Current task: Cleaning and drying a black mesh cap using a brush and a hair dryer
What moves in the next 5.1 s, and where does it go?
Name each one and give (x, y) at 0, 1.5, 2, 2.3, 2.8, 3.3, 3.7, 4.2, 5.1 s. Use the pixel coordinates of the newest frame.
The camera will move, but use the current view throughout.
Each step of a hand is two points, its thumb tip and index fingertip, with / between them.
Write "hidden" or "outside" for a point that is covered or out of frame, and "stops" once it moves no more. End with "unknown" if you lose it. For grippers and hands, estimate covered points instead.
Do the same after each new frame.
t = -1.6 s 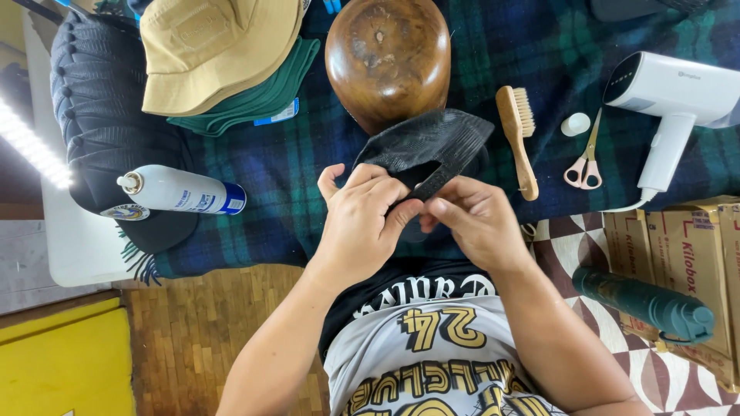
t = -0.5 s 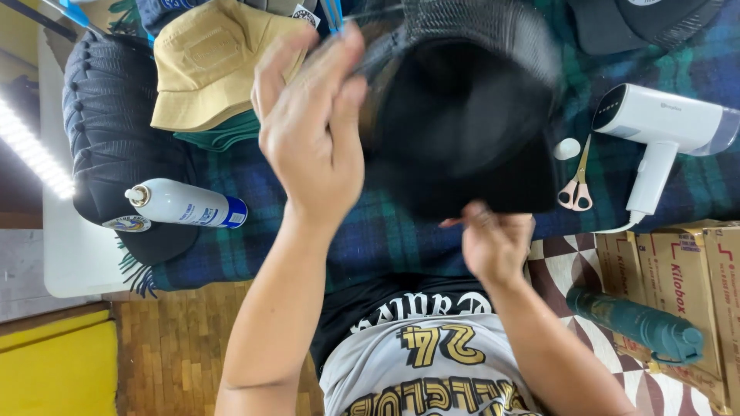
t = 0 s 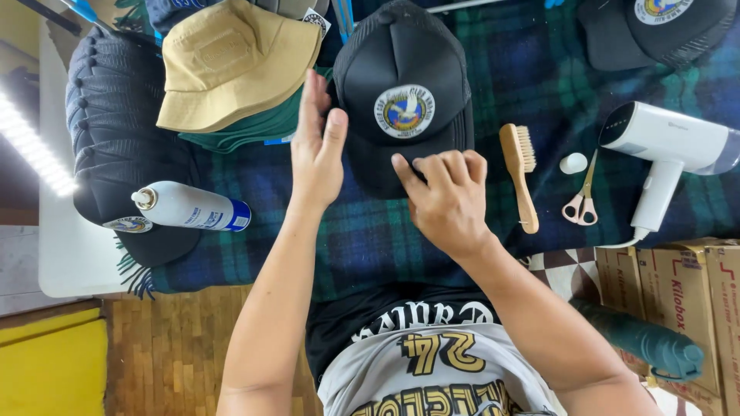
black mesh cap with round logo: (405, 98) (407, 110) (407, 111) (408, 115) stops
wooden brush: (519, 173) (519, 173) (519, 173) (519, 173) (519, 173) (466, 194) (464, 188) (434, 194) (489, 215)
left hand: (337, 113)/(309, 74) (332, 45)/(372, 32) (367, 26)/(384, 40) (347, 37)/(373, 48) (364, 177)/(364, 152) (376, 191)/(377, 182) (379, 196)/(377, 179) (382, 203)/(377, 169) (399, 208)/(372, 160)
right hand: (412, 166)/(395, 159) (462, 61)/(437, 11) (433, 54)/(416, 29) (460, 55)/(440, 31) (482, 184)/(500, 157) (463, 213)/(472, 200) (463, 210)/(474, 190) (450, 215)/(441, 204) (495, 233)/(490, 227)

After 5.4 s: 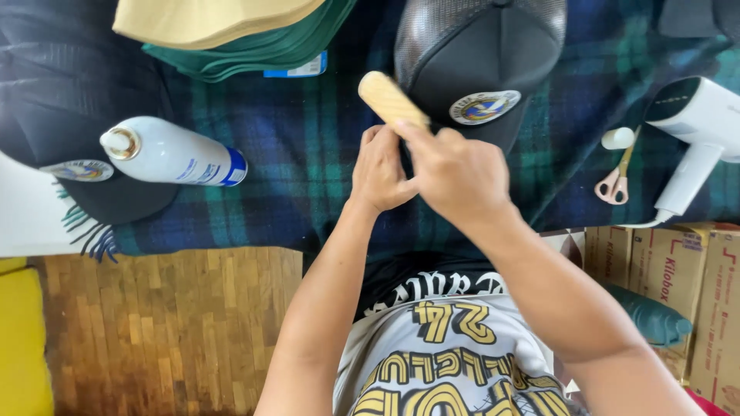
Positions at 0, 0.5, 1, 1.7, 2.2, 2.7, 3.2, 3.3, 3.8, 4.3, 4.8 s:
wooden brush: (405, 116) (582, 160) (601, 107) (632, 101) (545, 96) (522, 136) (582, 100) (534, 95) outside (424, 126) (433, 135)
left hand: (432, 174)/(410, 127) (443, 173)/(412, 108) (442, 177)/(407, 110) (438, 167)/(402, 111) (432, 171)/(400, 110) (429, 170)/(397, 109) (435, 171)/(404, 112) (436, 170)/(405, 112) (439, 164)/(416, 107) (427, 164)/(408, 123) (426, 172)/(407, 133)
right hand: (422, 144)/(405, 128) (580, 180)/(583, 161) (592, 123)/(606, 102) (621, 127)/(629, 110) (518, 138)/(520, 143) (507, 161)/(504, 160) (569, 136)/(575, 119) (536, 131)/(524, 113) (595, 17)/outside (443, 158)/(413, 139) (454, 169)/(427, 151)

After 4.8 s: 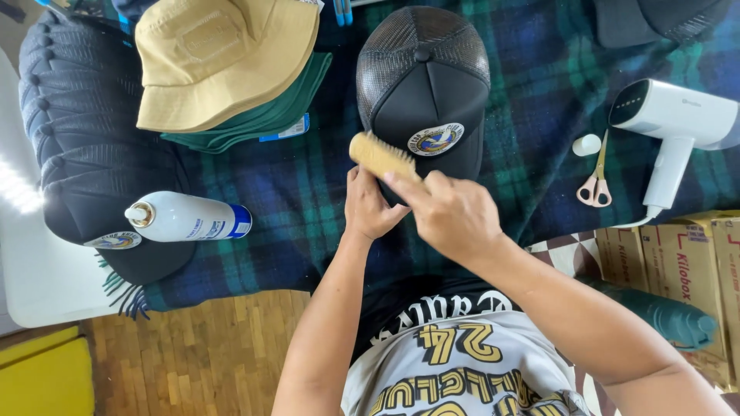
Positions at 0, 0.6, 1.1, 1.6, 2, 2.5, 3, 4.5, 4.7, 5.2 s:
wooden brush: (395, 169) (423, 201) (502, 176) (538, 143) (509, 155) stops
white hair-dryer-style steamer: (679, 126) (679, 126) (679, 126) (679, 126) (679, 126) (698, 120) (585, 196) (551, 161) (554, 156) (490, 215)
left hand: (408, 201)/(386, 169) (412, 199)/(382, 152) (419, 200)/(377, 149) (417, 196)/(378, 151) (411, 190)/(378, 153) (410, 186)/(389, 154) (411, 188)/(383, 151) (414, 197)/(380, 150) stops
right hand: (421, 195)/(393, 183) (442, 224)/(417, 213) (501, 193)/(492, 189) (524, 165)/(523, 134) (603, 170)/(618, 155) (660, 166)/(664, 159) (539, 222)/(544, 228) (517, 190)/(517, 200) (516, 187)/(516, 199) (486, 251)/(492, 226)

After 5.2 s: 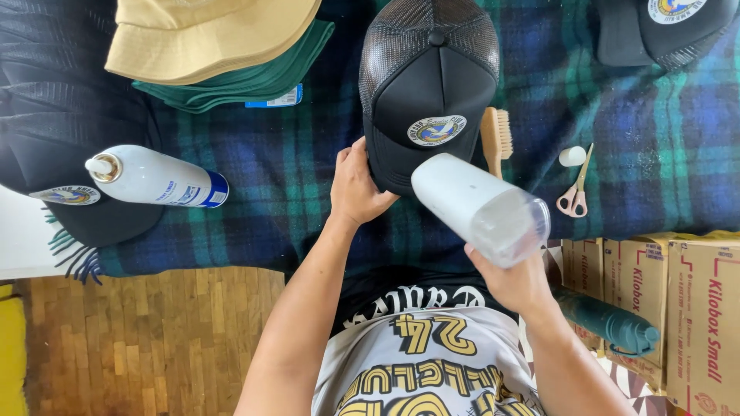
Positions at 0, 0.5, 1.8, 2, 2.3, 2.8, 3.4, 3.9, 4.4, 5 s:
white hair-dryer-style steamer: (480, 210) (369, 193) (507, 202) (541, 175) (534, 197) (552, 164) (552, 151) (550, 152) (550, 151) (530, 199)
left hand: (404, 182)/(376, 135) (291, 157)/(292, 137) (297, 162)/(288, 150) (338, 158)/(322, 138) (356, 161)/(336, 136) stops
right hand: (473, 245)/(481, 222) (388, 238)/(403, 206) (480, 232)/(494, 242) (501, 203)/(503, 210) (496, 227)/(495, 252) (504, 198)/(508, 192) (499, 186)/(502, 182) (500, 186)/(503, 183) (503, 184)/(503, 180) (489, 229)/(486, 243)

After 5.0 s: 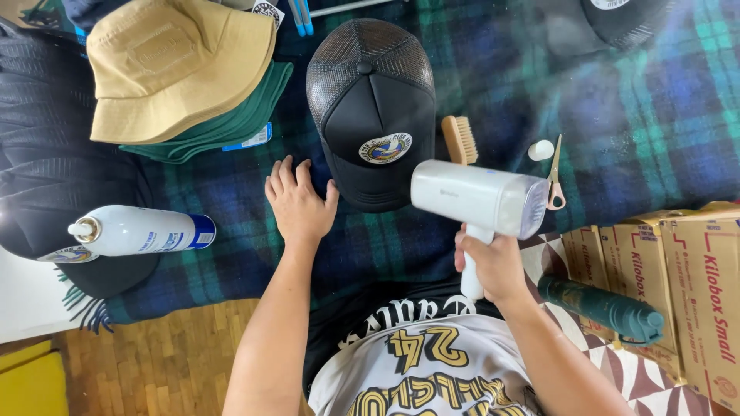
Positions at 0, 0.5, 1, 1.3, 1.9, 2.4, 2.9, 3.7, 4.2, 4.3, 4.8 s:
white hair-dryer-style steamer: (479, 202) (500, 151) (408, 75) (285, 158) (342, 234) (470, 201) (356, 237) (484, 178) (488, 181) (474, 203) (320, 222)
left hand: (330, 184)/(307, 165) (331, 183)/(308, 165) (328, 184)/(305, 168) (315, 190)/(300, 168) (286, 190)/(291, 171) stops
right hand: (455, 235)/(454, 249) (469, 190)/(472, 192) (426, 134)/(425, 138) (317, 208)/(342, 185) (360, 273)/(374, 239) (470, 235)/(462, 250) (380, 278)/(383, 238) (488, 205)/(464, 206) (484, 207)/(459, 223) (465, 235)/(447, 240) (343, 260)/(353, 230)

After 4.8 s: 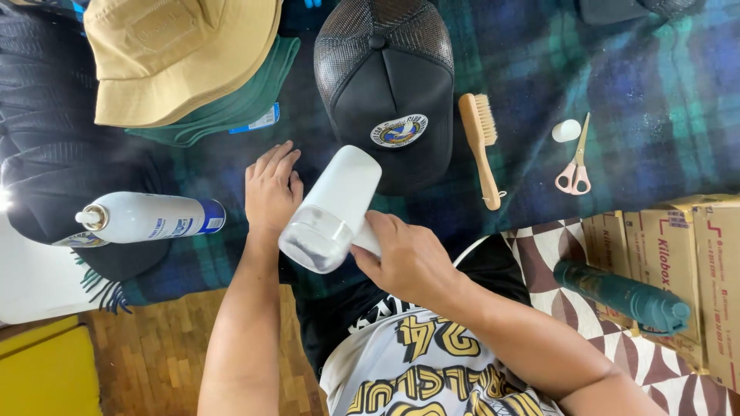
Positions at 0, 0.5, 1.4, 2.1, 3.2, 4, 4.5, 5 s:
white hair-dryer-style steamer: (332, 209) (349, 216) (510, 157) (518, 133) (460, 64) (304, 190) (414, 213) (503, 169)
right hand: (355, 249)/(366, 217) (368, 255)/(384, 220) (511, 183)/(480, 203) (497, 172)/(486, 163) (455, 137)/(463, 168) (317, 235)/(342, 206) (434, 259)/(435, 231) (506, 194)/(483, 215)

